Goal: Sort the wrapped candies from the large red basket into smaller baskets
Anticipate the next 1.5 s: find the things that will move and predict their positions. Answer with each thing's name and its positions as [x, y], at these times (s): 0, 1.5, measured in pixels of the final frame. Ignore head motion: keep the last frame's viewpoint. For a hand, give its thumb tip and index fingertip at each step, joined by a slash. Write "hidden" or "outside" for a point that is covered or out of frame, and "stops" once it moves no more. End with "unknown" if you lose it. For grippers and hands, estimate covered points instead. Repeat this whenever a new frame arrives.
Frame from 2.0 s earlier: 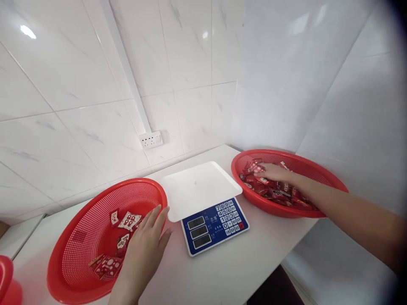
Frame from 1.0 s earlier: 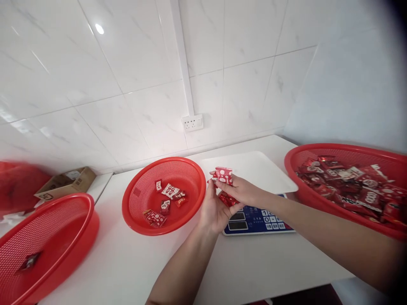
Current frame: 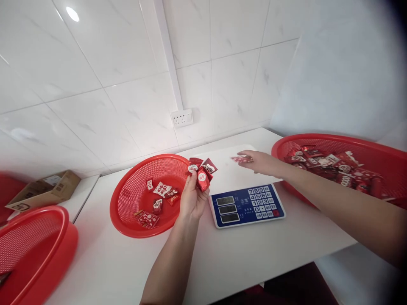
pink-red candy with white print: [242, 158] [250, 162]
dark red square candy: [209, 166] [227, 160]
red candy with round white logo: [203, 178] [226, 188]
left hand: [195, 171]/[199, 171] [220, 178]/[218, 177]
right hand: [237, 164]/[236, 155] [225, 186]/[219, 171]

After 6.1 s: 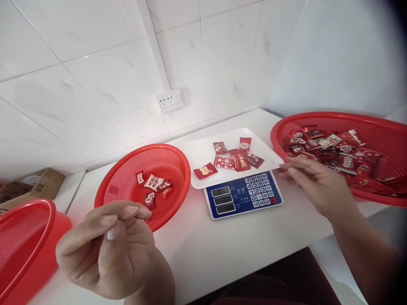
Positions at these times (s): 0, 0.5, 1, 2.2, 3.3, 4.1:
red polka-dot candy: [223, 162] [223, 162] [223, 162] [257, 145] [222, 167] [222, 167]
long red candy with gold lettering: [242, 160] [242, 160] [242, 160] [242, 160] [231, 163] [232, 163]
right hand: [289, 168]/[284, 159] [303, 168]/[305, 158] [282, 166]/[278, 158] [256, 149]/[250, 138] [237, 164]/[224, 158] [229, 167]/[225, 160]

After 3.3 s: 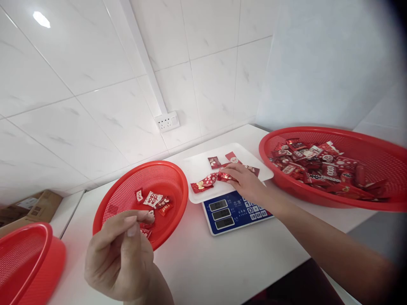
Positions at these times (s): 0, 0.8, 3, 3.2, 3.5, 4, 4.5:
small orange-red candy: hidden hidden hidden hidden [260, 152] [226, 186] [226, 186]
right hand: [230, 178]/[219, 172] [224, 181]/[220, 174] [284, 157]/[286, 154] [288, 151]/[286, 152] [261, 151]/[252, 145] [228, 188]/[219, 180] [253, 184]/[245, 179]

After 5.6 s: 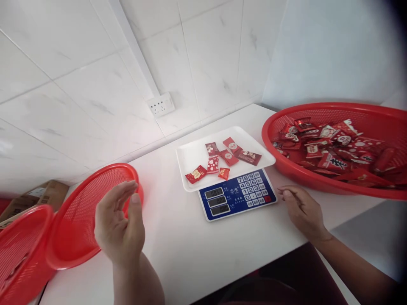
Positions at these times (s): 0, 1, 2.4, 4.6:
left hand: [136, 193]/[125, 181] [202, 180]/[202, 169] [172, 175]/[165, 165] [160, 189]/[160, 176]
right hand: [283, 191]/[278, 189] [282, 193]/[278, 189] [258, 173]/[253, 163] [293, 135]/[293, 130]

